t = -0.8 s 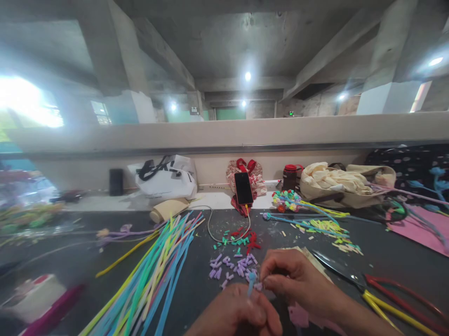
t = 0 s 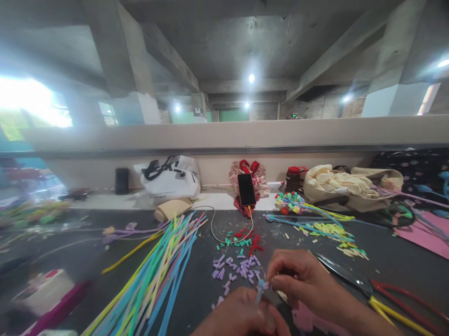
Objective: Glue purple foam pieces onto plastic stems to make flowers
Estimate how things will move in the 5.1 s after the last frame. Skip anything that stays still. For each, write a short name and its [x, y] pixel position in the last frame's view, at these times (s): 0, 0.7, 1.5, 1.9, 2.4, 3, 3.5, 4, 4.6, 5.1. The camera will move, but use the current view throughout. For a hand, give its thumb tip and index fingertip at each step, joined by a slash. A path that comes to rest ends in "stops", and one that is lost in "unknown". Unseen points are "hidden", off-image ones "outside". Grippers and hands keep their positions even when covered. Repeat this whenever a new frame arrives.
light blue pipe-cleaner stem: [260, 293] [266, 309] [269, 319] [274, 329] [277, 333] [264, 310] [242, 273] [244, 268] [260, 275] [253, 288]
left hand: outside outside outside outside outside outside [256, 278]/[270, 308] [255, 267]/[268, 264] [272, 294]/[270, 274] [254, 269]/[246, 275]
right hand: [271, 284]/[271, 293] [280, 292]/[279, 304] [285, 311]/[286, 318] [294, 322]/[291, 333] [292, 319]/[291, 327] [283, 273]/[284, 286] [265, 282]/[264, 286] [249, 318]/[242, 312] [252, 295]/[258, 295] [256, 286]/[259, 290]

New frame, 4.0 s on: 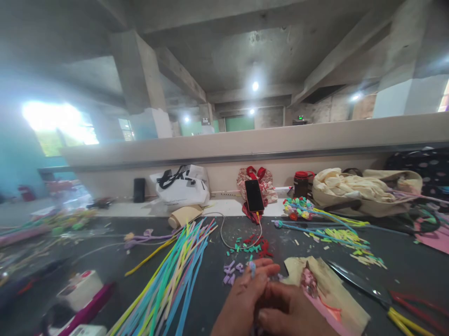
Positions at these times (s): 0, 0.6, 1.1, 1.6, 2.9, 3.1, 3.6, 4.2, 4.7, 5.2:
light blue pipe-cleaner stem: [253, 273] [269, 280] [262, 293] [270, 291] [270, 295] [267, 288] [267, 288] [267, 286] [273, 292] [275, 301]
left hand: [263, 272]/[276, 270] [280, 297]/[279, 279] [263, 273]/[256, 280] unknown
right hand: [259, 320]/[252, 315] [261, 299]/[268, 300] [265, 291]/[269, 295] [265, 289]/[266, 296] [263, 288]/[265, 301] [263, 292]/[268, 305] [263, 290]/[266, 303] [264, 290]/[267, 304] [266, 286]/[267, 299] [267, 289]/[268, 297]

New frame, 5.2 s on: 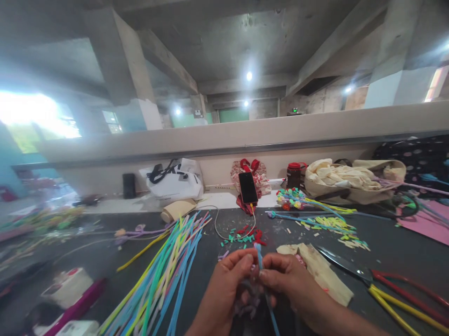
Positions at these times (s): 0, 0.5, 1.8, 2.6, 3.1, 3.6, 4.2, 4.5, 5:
light blue pipe-cleaner stem: [265, 286] [276, 277] [273, 287] [261, 285] [215, 272] [213, 279] [206, 285] [198, 285] [195, 286]
left hand: [256, 260]/[259, 260] [246, 254]/[244, 265] [206, 235]/[208, 235] [227, 247]/[232, 245] [218, 242]/[216, 249] [212, 237]/[216, 241] [221, 244]/[230, 251] [214, 238]/[222, 243] [211, 237]/[219, 242]
right hand: [257, 276]/[259, 282] [267, 248]/[270, 260] [261, 259]/[268, 271] [250, 251]/[253, 261] [224, 237]/[219, 231] [239, 221]/[241, 227] [242, 265]/[228, 233] [241, 237]/[242, 243] [222, 290]/[210, 251]

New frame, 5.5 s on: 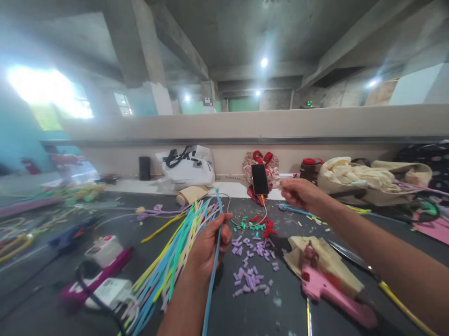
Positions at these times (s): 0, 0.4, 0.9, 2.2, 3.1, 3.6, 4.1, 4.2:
light blue pipe-cleaner stem: [214, 261] [216, 252] [220, 253] [220, 258] [228, 263] [223, 264] stops
left hand: [225, 215]/[231, 217] [222, 214]/[228, 216] [229, 215]/[234, 219] [230, 217]/[234, 219] [242, 222]/[247, 227] [232, 216]/[237, 220] [234, 219]/[239, 221] [235, 219]/[240, 222]
right hand: [280, 186]/[285, 192] [275, 190]/[278, 192] [248, 201]/[248, 207] [250, 223]/[250, 222] [250, 248]/[256, 252] [252, 233]/[247, 233] unknown

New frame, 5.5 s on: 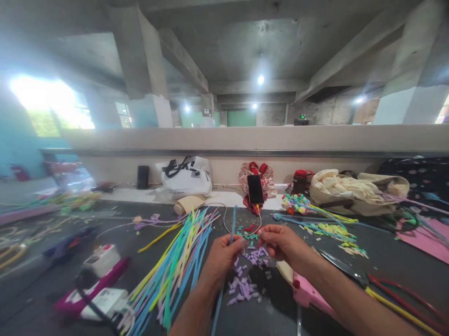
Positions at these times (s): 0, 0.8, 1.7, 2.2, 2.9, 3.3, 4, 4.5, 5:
light blue pipe-cleaner stem: [226, 266] [231, 252] [204, 245] [245, 249] [248, 262] [252, 258] [250, 268] [252, 271] [250, 274]
left hand: [248, 239]/[246, 247] [249, 239]/[245, 247] [220, 233]/[219, 234] [261, 246]/[260, 249] [264, 247]/[261, 260] [270, 249]/[266, 262] [270, 255]/[265, 261] [271, 258]/[265, 266] [271, 256]/[266, 264]
right hand: [259, 236]/[261, 242] [255, 235]/[259, 242] [275, 247]/[279, 253] [270, 251]/[272, 259] [273, 248]/[273, 259] [270, 255]/[269, 261] [270, 256]/[269, 260] [270, 258]/[270, 264] [271, 255]/[271, 263]

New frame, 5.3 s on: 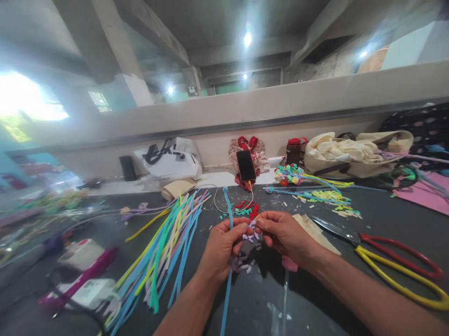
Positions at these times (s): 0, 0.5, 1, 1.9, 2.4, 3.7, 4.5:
light blue pipe-cleaner stem: [231, 254] [232, 248] [233, 246] [234, 218] [240, 220] [272, 227] [247, 212]
pink hot glue gun: [291, 263] [291, 263] [291, 263] hidden hidden [318, 247] [317, 210]
left hand: [249, 225]/[250, 224] [255, 226]/[251, 228] [251, 224]/[249, 238] [250, 230]/[249, 234] [251, 231]/[250, 237] [280, 240]/[278, 241] [263, 223]/[259, 229]
right hand: [255, 220]/[258, 230] [254, 225]/[256, 233] [254, 222]/[254, 231] [251, 231]/[252, 237] [255, 229]/[251, 234] [330, 260]/[319, 254] [314, 221]/[295, 229]

